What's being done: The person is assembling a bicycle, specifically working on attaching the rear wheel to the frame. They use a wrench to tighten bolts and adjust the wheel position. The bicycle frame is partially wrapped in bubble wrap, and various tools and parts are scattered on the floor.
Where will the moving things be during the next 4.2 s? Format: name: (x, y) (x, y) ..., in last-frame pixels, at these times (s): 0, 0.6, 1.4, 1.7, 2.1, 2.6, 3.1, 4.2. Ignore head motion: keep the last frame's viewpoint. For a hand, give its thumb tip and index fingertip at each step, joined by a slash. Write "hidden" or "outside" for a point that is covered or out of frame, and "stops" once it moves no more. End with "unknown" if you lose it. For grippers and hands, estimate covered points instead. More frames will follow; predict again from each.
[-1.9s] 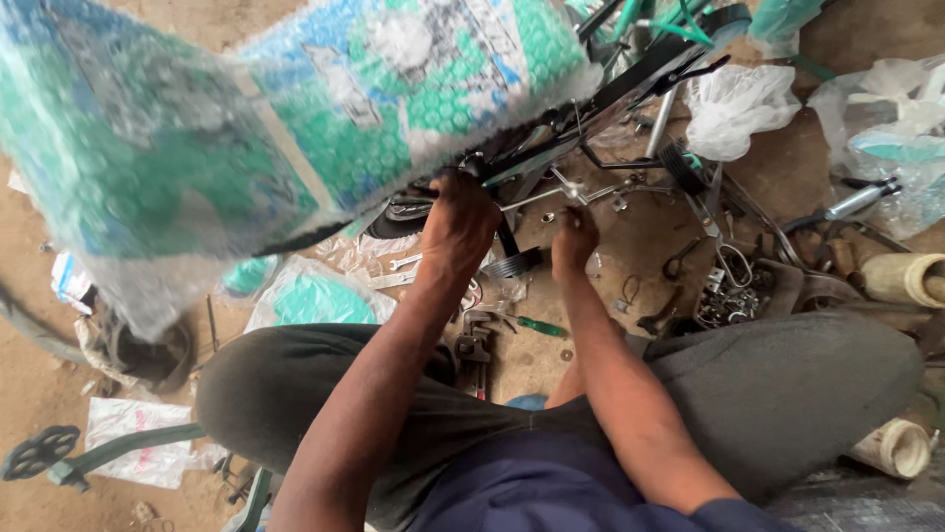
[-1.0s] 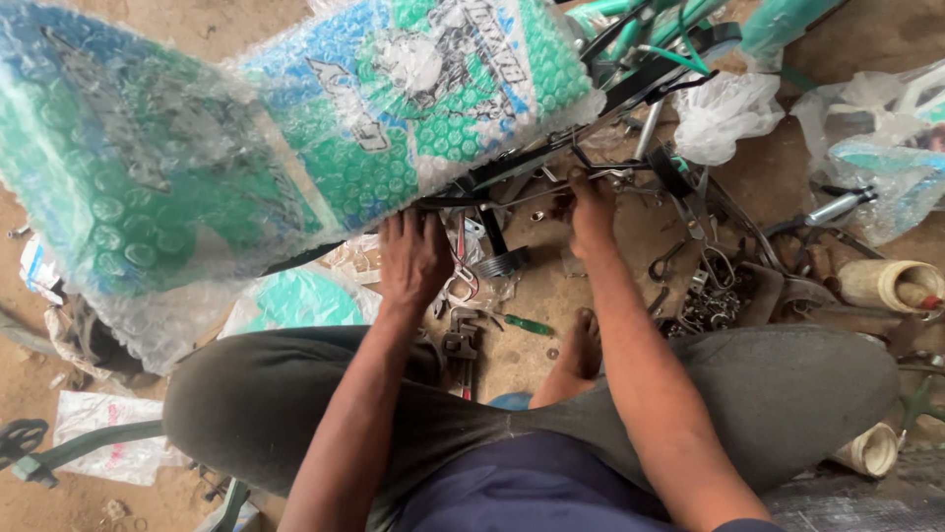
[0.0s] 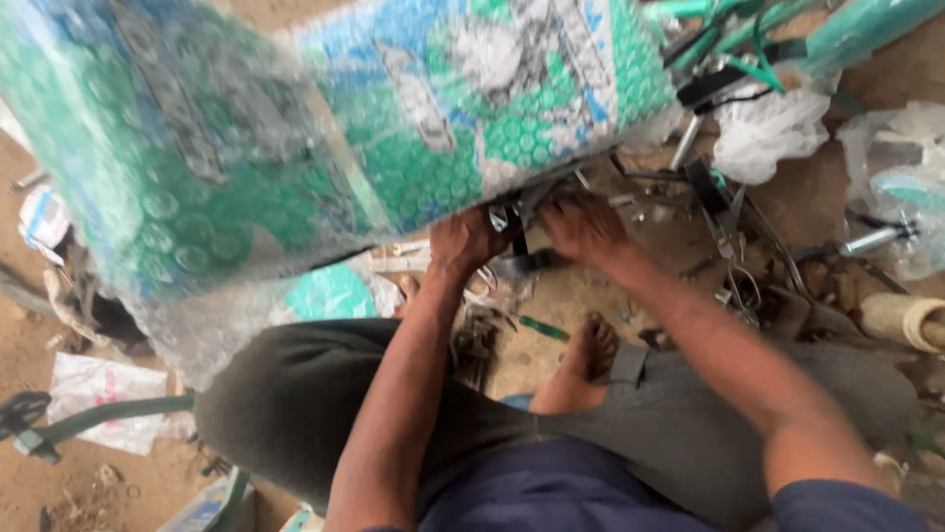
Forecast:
green bicycle with bubble-wrapped seat: (447, 126) (442, 139) (477, 121) (475, 108) (504, 98) (450, 115) (457, 109) (451, 185)
left hand: (518, 224)/(503, 200) (506, 252)/(480, 228) (502, 218)/(511, 201) (494, 216)/(513, 193) (515, 215)/(531, 191) (483, 216)/(502, 195) (482, 221)/(498, 206) (497, 252)/(501, 246)
right hand: (547, 221)/(549, 212) (527, 216)/(531, 209) (535, 212)/(535, 202) (544, 224)/(548, 212) (559, 217)/(567, 205) (552, 219)/(546, 205) (547, 229)/(547, 211) (557, 243)/(558, 233)

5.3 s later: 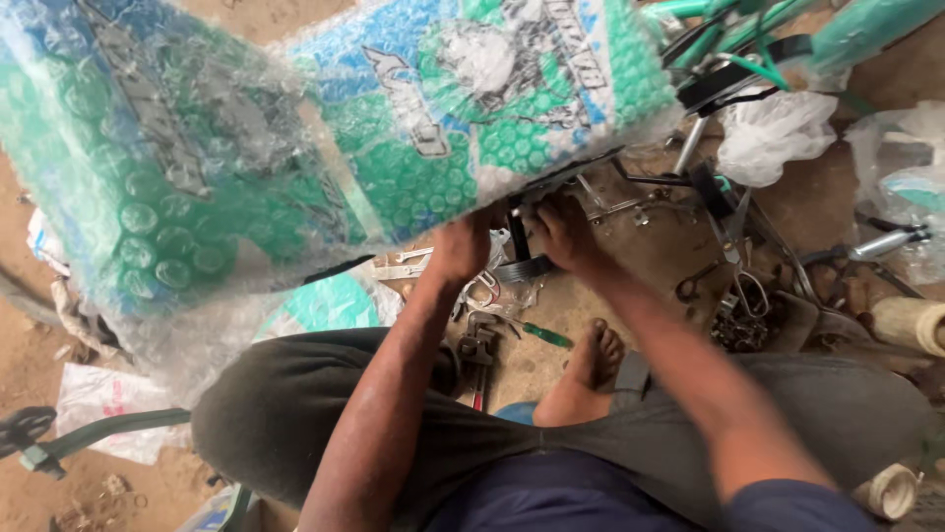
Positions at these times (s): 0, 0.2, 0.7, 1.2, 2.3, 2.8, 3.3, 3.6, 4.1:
green bicycle with bubble-wrapped seat: (443, 133) (454, 117) (448, 134) (449, 136) (444, 125) (440, 153) (439, 140) (443, 128) (448, 155)
left hand: (484, 205)/(497, 212) (488, 216)/(501, 210) (481, 218)/(499, 210) (479, 223)/(499, 212) (480, 213)/(504, 192) (475, 231)/(487, 224) (474, 224)/(498, 203) (485, 212)/(495, 211) (486, 227)/(497, 211)
right hand: (526, 221)/(533, 214) (543, 223)/(543, 212) (518, 214)/(526, 202) (534, 214)/(538, 204) (530, 231)/(533, 220) (535, 216)/(529, 203) (535, 234)/(537, 221) (550, 218)/(554, 204) (527, 208)/(537, 186)

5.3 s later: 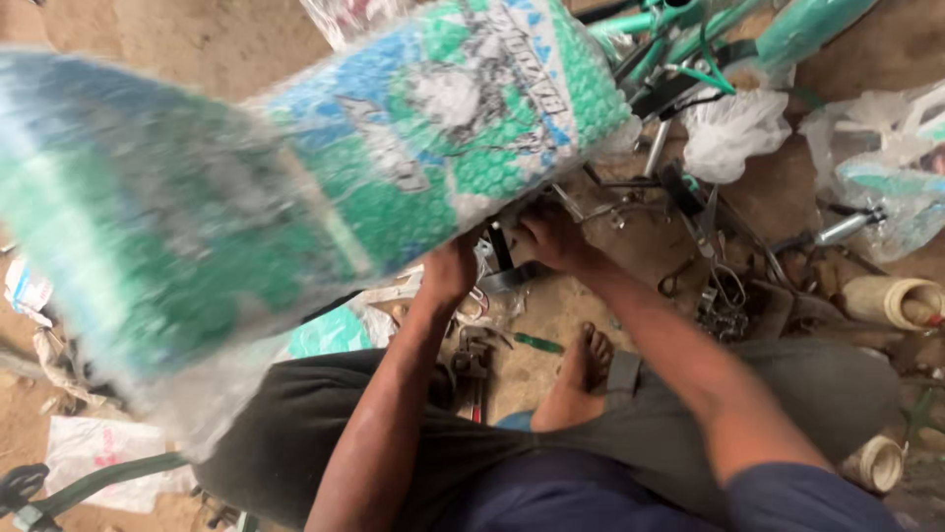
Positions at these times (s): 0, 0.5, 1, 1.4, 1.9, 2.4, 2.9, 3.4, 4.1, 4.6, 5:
green bicycle with bubble-wrapped seat: (421, 168) (435, 144) (400, 196) (390, 124) (375, 95) (387, 115) (388, 135) (414, 170) (399, 226) (429, 164) (425, 232)
silver spanner: (517, 232) (510, 219) (533, 254) (547, 275) (482, 278) (490, 276) (543, 225) (542, 214) (521, 223) (506, 230) (504, 221)
left hand: (467, 240)/(485, 225) (473, 228)/(483, 212) (454, 251)/(465, 237) (451, 189)/(460, 209) (437, 157)/(444, 195) (449, 180)/(453, 211) (450, 195)/(463, 219) (456, 247)/(474, 229) (450, 263)/(459, 260) (461, 256)/(480, 237) (449, 268)/(461, 256)
right hand: (506, 236)/(516, 226) (521, 226)/(529, 213) (501, 223)/(498, 200) (579, 256)/(583, 253) (488, 265)/(510, 279) (516, 285)/(517, 282) (585, 224)/(594, 217) (594, 202)/(599, 201) (485, 229)/(479, 216) (535, 233)/(537, 225) (524, 219)/(533, 206)

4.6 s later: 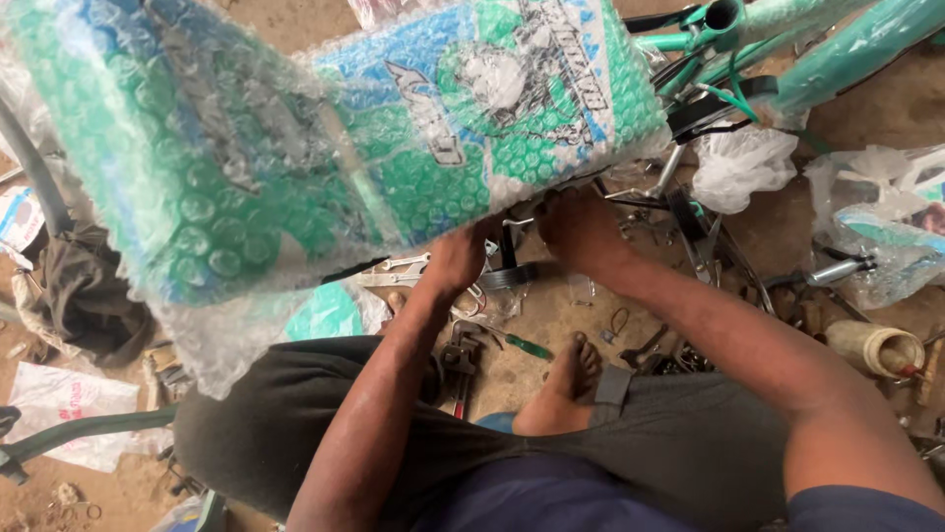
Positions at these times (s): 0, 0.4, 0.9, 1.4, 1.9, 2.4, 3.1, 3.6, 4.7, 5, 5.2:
green bicycle with bubble-wrapped seat: (458, 143) (441, 213) (436, 180) (450, 87) (476, 146) (458, 168) (457, 167) (439, 248) (446, 178) (437, 256) (434, 238)
silver spanner: (527, 220) (527, 211) (527, 198) (526, 185) (530, 230) (535, 223) (542, 212) hidden (572, 204) (557, 210) (547, 214)
left hand: (476, 241)/(497, 226) (461, 252)/(474, 243) (464, 225)/(472, 219) (479, 185)/(495, 190) (488, 241)/(511, 220) (490, 242)/(499, 230) (488, 241)/(500, 219) (449, 266)/(458, 255) (466, 235)/(482, 219) (433, 274)/(447, 262) (448, 265)/(463, 256)
right hand: (556, 227)/(558, 220) (546, 212)/(556, 201) (517, 229)/(512, 212) (558, 209)/(559, 195) (553, 241)/(561, 232) (564, 220)/(575, 217) (570, 211)/(578, 207) (540, 192)/(542, 181) (600, 204)/(603, 202) (566, 183)/(565, 172) (530, 199)/(530, 186)

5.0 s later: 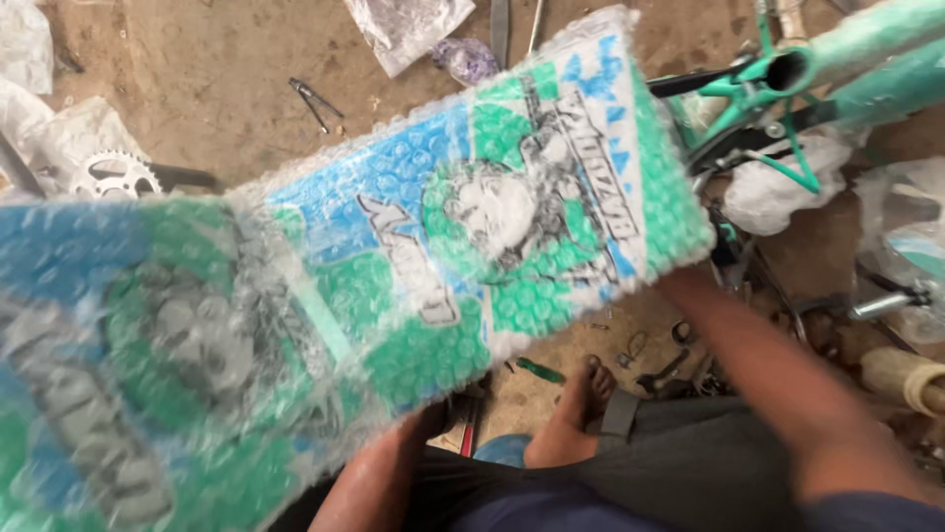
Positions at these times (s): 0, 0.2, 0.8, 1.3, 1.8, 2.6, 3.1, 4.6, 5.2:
green bicycle with bubble-wrapped seat: (450, 293) (447, 271) (475, 179) (482, 211) (453, 283) (480, 166) (460, 279) (445, 296) (459, 174)
silver spanner: (584, 253) (573, 258) (539, 274) hidden hidden (547, 251) hidden hidden (532, 255)
left hand: (447, 313)/(462, 298) (463, 301)/(478, 289) (508, 271)/(523, 251) (503, 286)/(519, 270) (483, 285)/(496, 274) (508, 262)/(518, 246) (481, 272)/(492, 260) (475, 268)/(487, 255) (487, 261)/(505, 243)
right hand: (593, 221)/(591, 207) (550, 231)/(550, 216) (565, 277)/(571, 271) (624, 266)/(634, 264) (540, 226)/(540, 209) (580, 256)/(584, 253) (610, 226)/(606, 213) (567, 227)/(561, 209) (546, 267)/(544, 253)

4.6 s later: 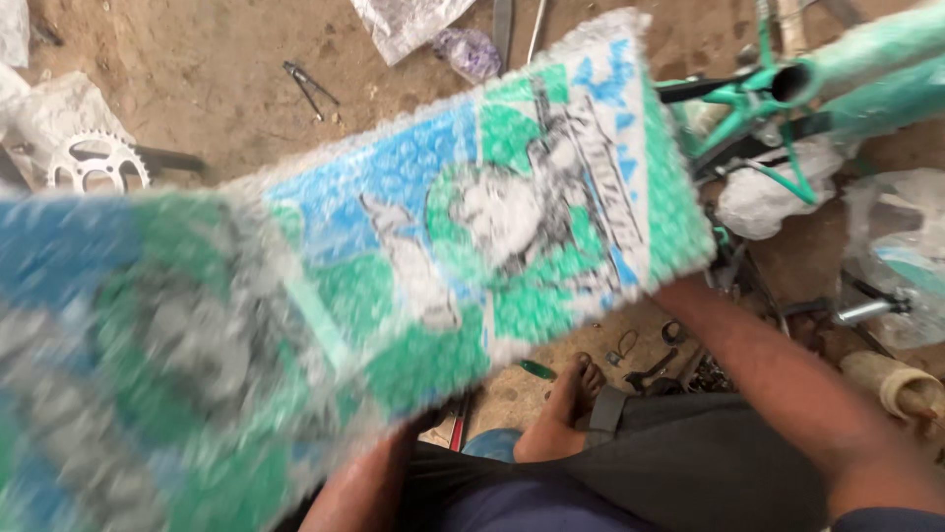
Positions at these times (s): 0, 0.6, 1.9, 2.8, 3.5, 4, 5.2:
green bicycle with bubble-wrapped seat: (450, 296) (475, 168) (457, 244) (497, 183) (456, 315) (470, 140) (452, 326)
left hand: (484, 268)/(497, 255) (498, 262)/(518, 244) (478, 263)/(493, 245) (506, 274)/(524, 255) (479, 258)/(489, 248) (505, 224)/(520, 222) (474, 274)/(490, 258)
right hand: (586, 232)/(580, 213) (559, 272)/(557, 257) (554, 244)/(553, 227) (592, 271)/(597, 268) (612, 247)/(609, 234) (559, 265)/(547, 244) (595, 231)/(589, 214)

